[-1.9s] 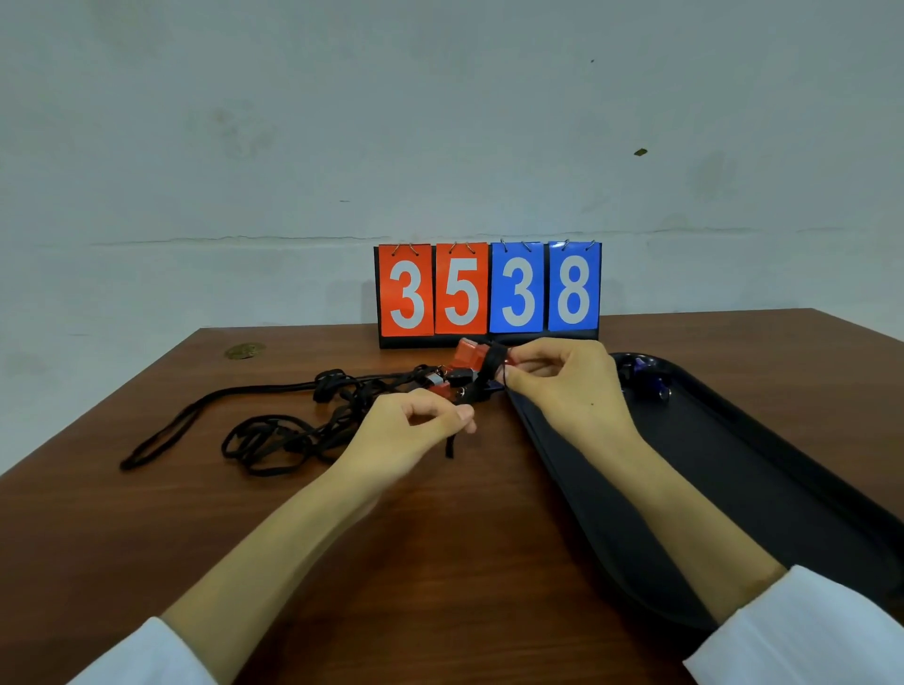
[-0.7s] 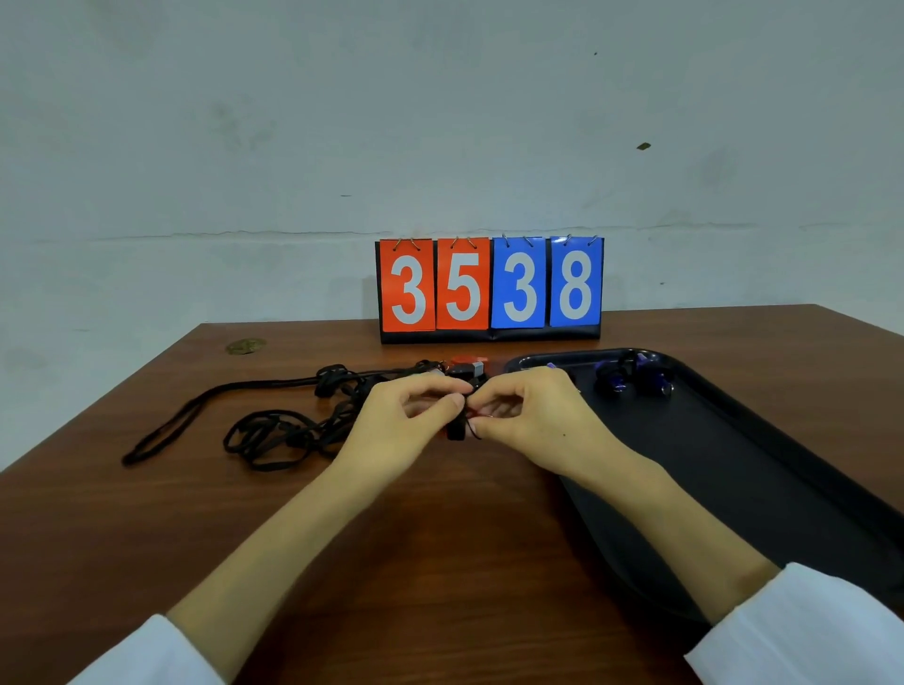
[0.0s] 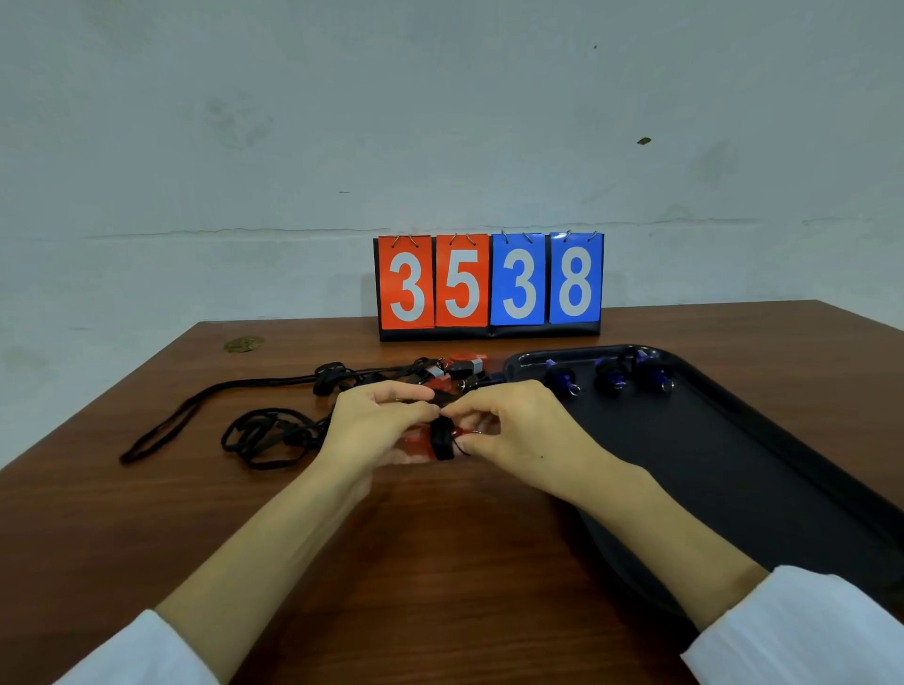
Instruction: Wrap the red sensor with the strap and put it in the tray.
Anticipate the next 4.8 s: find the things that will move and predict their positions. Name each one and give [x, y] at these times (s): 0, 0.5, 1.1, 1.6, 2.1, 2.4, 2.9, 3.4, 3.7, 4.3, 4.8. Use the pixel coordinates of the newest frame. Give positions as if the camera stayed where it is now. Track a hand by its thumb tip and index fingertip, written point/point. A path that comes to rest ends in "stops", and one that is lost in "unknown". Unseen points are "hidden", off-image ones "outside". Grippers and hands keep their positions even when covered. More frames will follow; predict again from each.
red whistle with black strap: [441, 439] [440, 431] [518, 380] [632, 393] [605, 413] [599, 421] stops
blue whistle with black strap: [612, 376] [612, 376] [612, 376] [612, 376] [612, 376] [612, 376] [611, 372] [645, 348] [574, 411] [318, 357] [418, 386]
left hand: [437, 409]/[438, 396] [439, 402]/[451, 411] [504, 374]/[517, 366] [620, 397]/[630, 385] [596, 411]/[598, 418] [566, 366]/[571, 375] [548, 360]/[561, 361] [589, 352]/[601, 327] [552, 395]/[573, 377] [295, 324]/[301, 332] [421, 355]/[442, 366]
right hand: [450, 437]/[432, 398] [457, 423]/[430, 387] [528, 384]/[519, 352] [630, 413]/[627, 366] [584, 424]/[591, 394] [645, 357]/[646, 369] [611, 378]/[625, 386] [656, 369]/[656, 368] [616, 453]/[619, 466] [334, 363]/[328, 348] [425, 386]/[430, 383]

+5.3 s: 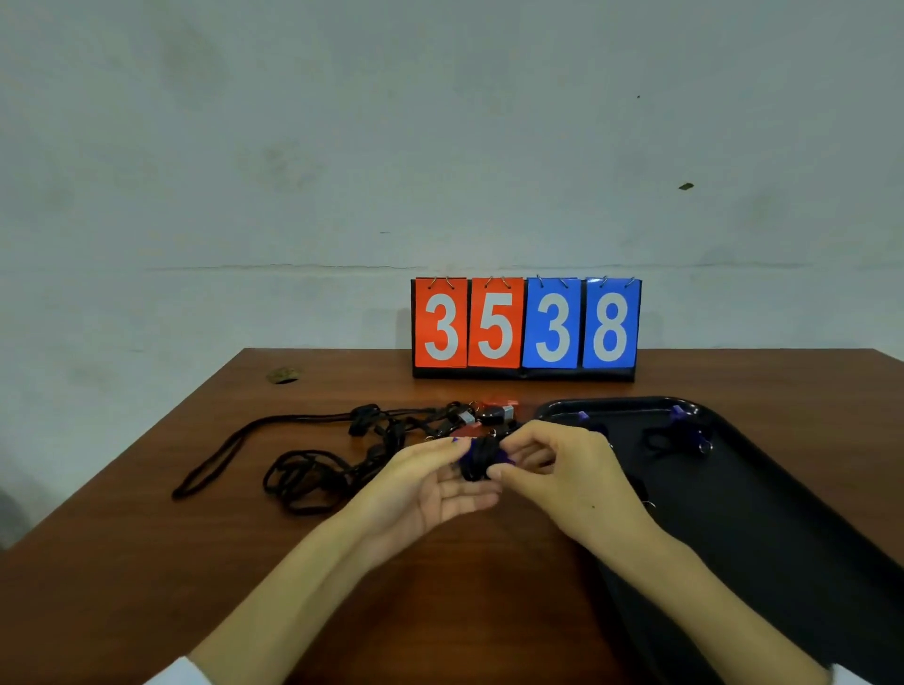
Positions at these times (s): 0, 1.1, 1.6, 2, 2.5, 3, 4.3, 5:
blue whistle with black strap: [483, 458] [463, 489] [506, 427] [632, 400] [642, 425] [637, 436] hidden [628, 426]
blue whistle with black strap: [688, 432] [688, 432] [688, 432] [692, 427] [697, 421] [692, 434] [488, 400] [456, 437]
left hand: [478, 442]/[499, 444] [466, 442]/[494, 452] [489, 456]/[490, 435] [624, 391]/[607, 398] [642, 409]/[620, 407] [643, 414]/[619, 416] [468, 385]/[475, 381] [442, 426]/[438, 423]
right hand: [491, 468]/[492, 446] [481, 508]/[483, 488] [515, 445]/[524, 429] [610, 425]/[632, 411] [691, 426]/[704, 409] [721, 440]/[703, 418] [503, 384]/[503, 381] [465, 443]/[463, 423]

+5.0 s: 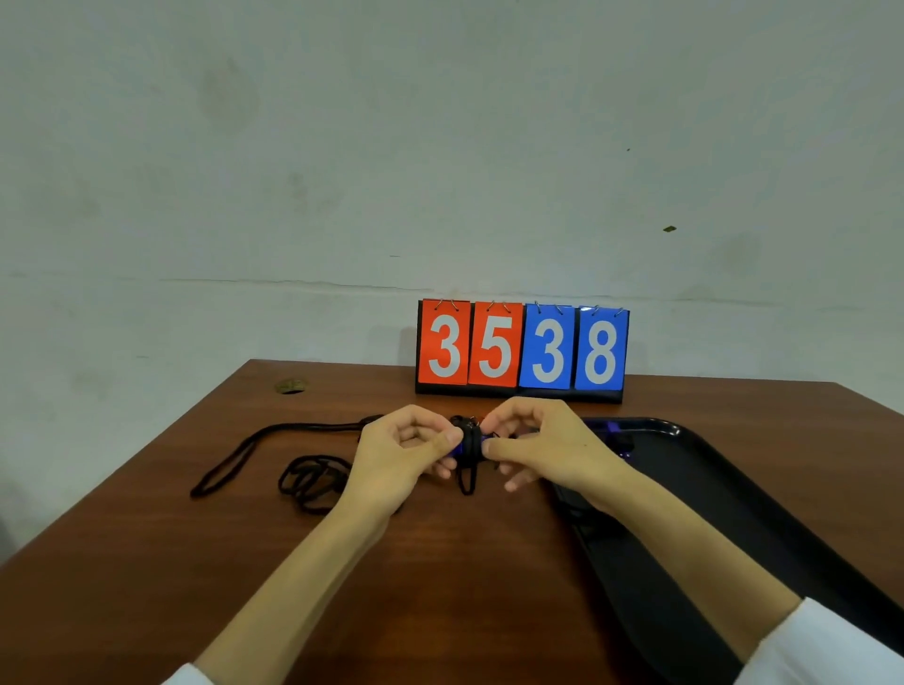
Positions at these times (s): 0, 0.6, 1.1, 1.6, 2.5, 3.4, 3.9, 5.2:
blue whistle with black strap: [468, 442] [475, 434] [518, 405] [472, 473] [483, 474] [649, 424] [667, 441] [666, 444]
left hand: [456, 431]/[453, 428] [451, 440]/[474, 422] [481, 459]/[491, 485] [466, 434]/[486, 444] [482, 481]/[477, 454] [580, 435]/[579, 415] [662, 506]/[638, 469] [622, 483]/[627, 473]
right hand: [478, 447]/[475, 429] [487, 446]/[487, 450] [527, 417]/[525, 411] [481, 476]/[484, 468] [537, 418]/[536, 395] [644, 434]/[646, 411] [654, 451]/[666, 426] [672, 425]/[675, 432]

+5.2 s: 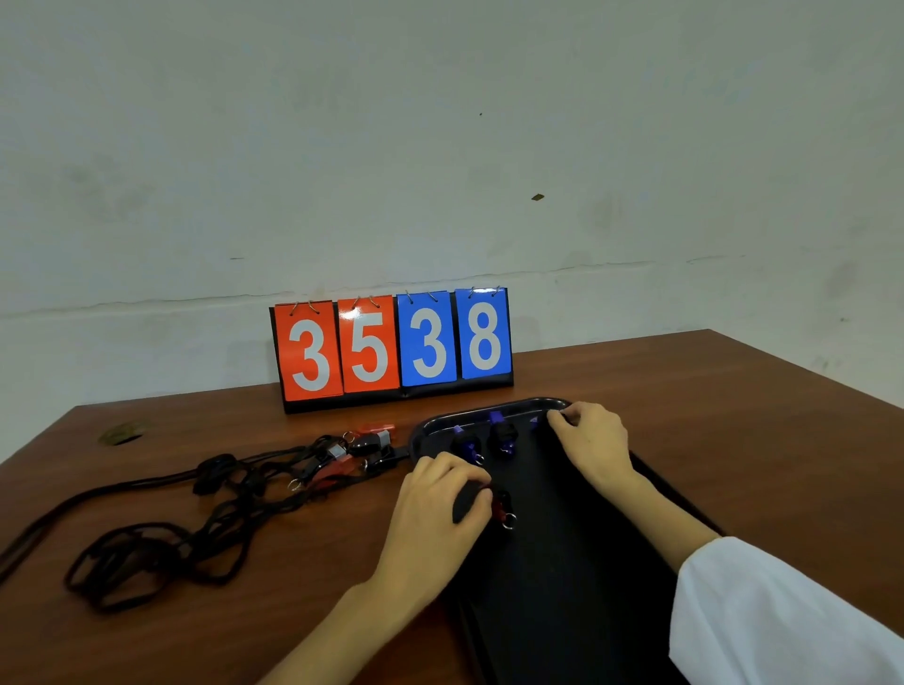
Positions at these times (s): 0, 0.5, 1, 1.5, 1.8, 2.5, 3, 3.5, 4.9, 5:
red whistle with black strap: [500, 506] [500, 506] [493, 518] [492, 504] [492, 510] [394, 455] [358, 419] [348, 510] [387, 519] [400, 519]
left hand: [493, 486]/[499, 473] [491, 483]/[495, 467] [509, 537]/[509, 483] [492, 525]/[489, 481] [457, 497]/[484, 457] [369, 486]/[377, 416] [325, 469]/[349, 486] [325, 455]/[353, 468] [366, 521]/[389, 503] [380, 515]/[397, 504]
right hand: [554, 404]/[560, 410] [543, 421]/[551, 399] [504, 447]/[510, 458] [480, 509]/[501, 485] [514, 509]/[514, 507] [414, 463]/[405, 448] [370, 427]/[376, 421] [365, 510]/[371, 489] [413, 517]/[388, 481] [422, 519]/[399, 479]

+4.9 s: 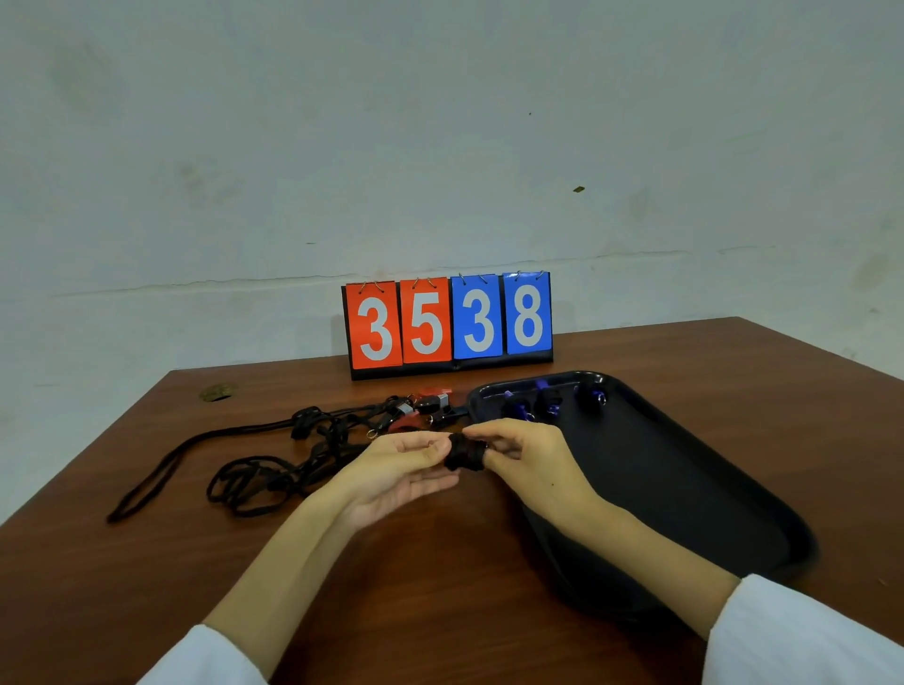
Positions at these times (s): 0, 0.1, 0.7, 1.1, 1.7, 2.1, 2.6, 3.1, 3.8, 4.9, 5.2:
red whistle with black strap: [465, 452] [476, 453] [561, 444] [554, 445] stops
second red whistle with black strap: [407, 422] [407, 422] [407, 422] [407, 422] [407, 422] [402, 405] [382, 341] [459, 394] [541, 450] [471, 301] [558, 348]
left hand: [451, 450]/[464, 441] [459, 448]/[469, 443] [544, 431]/[560, 432] [530, 418]/[536, 411] [405, 407]/[396, 409] [413, 405]/[401, 390] [377, 359]/[363, 303] [382, 360]/[385, 359] [326, 383]/[326, 380] [425, 379]/[426, 383] [336, 406]/[328, 427]
right hand: [487, 451]/[466, 421] [493, 453]/[474, 421] [563, 456]/[562, 437] [558, 437]/[545, 424] [469, 396]/[460, 388] [429, 400]/[424, 401] [399, 279]/[380, 311] [434, 397]/[452, 404] [525, 457]/[539, 445] [438, 287]/[455, 297] [540, 350]/[561, 351]

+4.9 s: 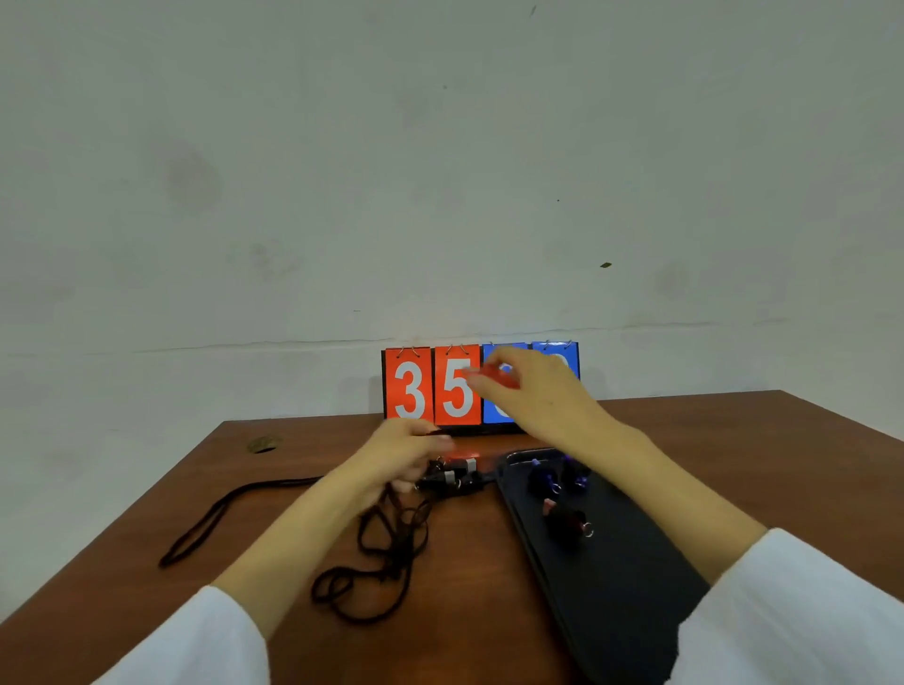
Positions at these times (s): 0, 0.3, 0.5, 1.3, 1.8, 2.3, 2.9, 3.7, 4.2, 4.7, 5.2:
second red whistle with black strap: [496, 377] [580, 421] [574, 412] [526, 450] [477, 490] [449, 512] [471, 476] [446, 535] [453, 506] [474, 469] [489, 479]
left hand: [452, 446]/[453, 449] [369, 466]/[360, 486] [401, 504]/[398, 498] [482, 504]/[488, 517] [459, 527]/[467, 518] [445, 496]/[459, 498] [446, 506]/[459, 524] [412, 384]/[448, 406] [340, 430]/[355, 478] [468, 482]/[488, 480] [495, 494]/[486, 521]
right hand: [465, 365]/[481, 372] [562, 423]/[583, 424] [547, 410]/[560, 410] [531, 442]/[498, 452] [481, 502]/[476, 490] [466, 528]/[449, 475] [480, 490]/[480, 455] [456, 546]/[455, 521] [469, 519]/[471, 495] [487, 488]/[491, 473] [493, 493]/[505, 477]

